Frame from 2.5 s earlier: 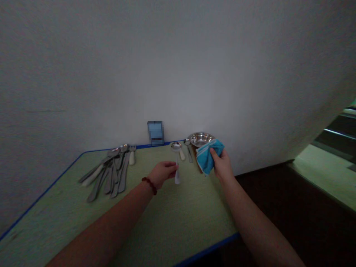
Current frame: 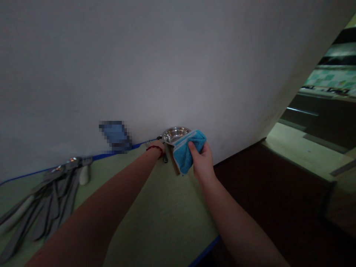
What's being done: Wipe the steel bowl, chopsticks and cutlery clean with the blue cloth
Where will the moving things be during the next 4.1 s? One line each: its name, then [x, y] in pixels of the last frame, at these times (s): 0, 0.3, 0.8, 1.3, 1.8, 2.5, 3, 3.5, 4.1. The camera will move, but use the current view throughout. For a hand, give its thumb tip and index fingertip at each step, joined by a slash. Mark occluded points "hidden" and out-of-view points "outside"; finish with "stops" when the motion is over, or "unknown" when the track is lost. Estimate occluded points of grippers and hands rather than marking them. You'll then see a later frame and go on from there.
blue cloth: [187, 151] [187, 150] [187, 151] [187, 151] [186, 151] [181, 158] [158, 169] [139, 183] [140, 183]
right hand: [191, 143]/[193, 139] [190, 143]/[193, 139] [191, 143]/[193, 139] [190, 143]/[193, 139] [189, 144]/[192, 141] [183, 150]/[186, 146] [157, 161]/[162, 155] [136, 173]/[143, 166] [139, 173]/[146, 166]

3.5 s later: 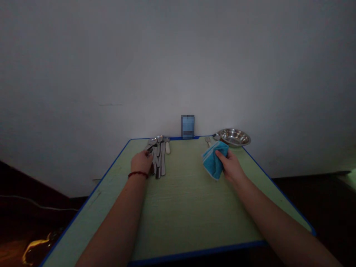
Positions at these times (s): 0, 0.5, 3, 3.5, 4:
left hand: [151, 155]/[149, 154] [161, 158]/[155, 161] [161, 154]/[158, 152] unknown

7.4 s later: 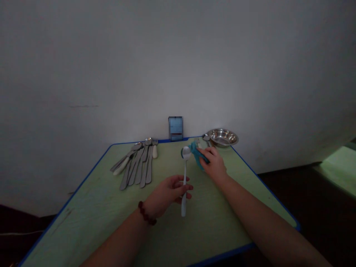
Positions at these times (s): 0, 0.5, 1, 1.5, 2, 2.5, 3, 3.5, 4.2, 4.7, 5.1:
blue cloth: [197, 153] [193, 149] [190, 152] [190, 151] [190, 151] [193, 148] [191, 149] [190, 151] [188, 151] [190, 150] [191, 150]
left hand: [191, 185]/[189, 181] [193, 188]/[192, 181] [193, 190]/[192, 184] [192, 191]/[191, 186] [193, 191]/[191, 187] [193, 192]/[192, 188] [192, 193]/[192, 188] [191, 191]/[190, 186] [193, 193]/[191, 188] stops
right hand: [201, 157]/[196, 149] [198, 159]/[191, 152] [195, 163]/[186, 159] [196, 162]/[185, 158] [196, 161]/[186, 157] [199, 160]/[190, 153] [198, 160]/[188, 154] [198, 160]/[188, 157] [194, 162]/[185, 158] [197, 162]/[186, 154] [200, 161]/[189, 153]

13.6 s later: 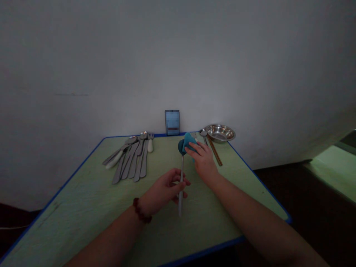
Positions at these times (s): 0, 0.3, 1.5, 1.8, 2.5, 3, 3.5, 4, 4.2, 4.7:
left hand: [188, 182]/[185, 179] [188, 183]/[186, 180] [189, 188]/[187, 184] [189, 190]/[187, 185] [189, 190]/[186, 187] [188, 189]/[187, 186] [188, 188]/[187, 183] [187, 183]/[186, 180] stops

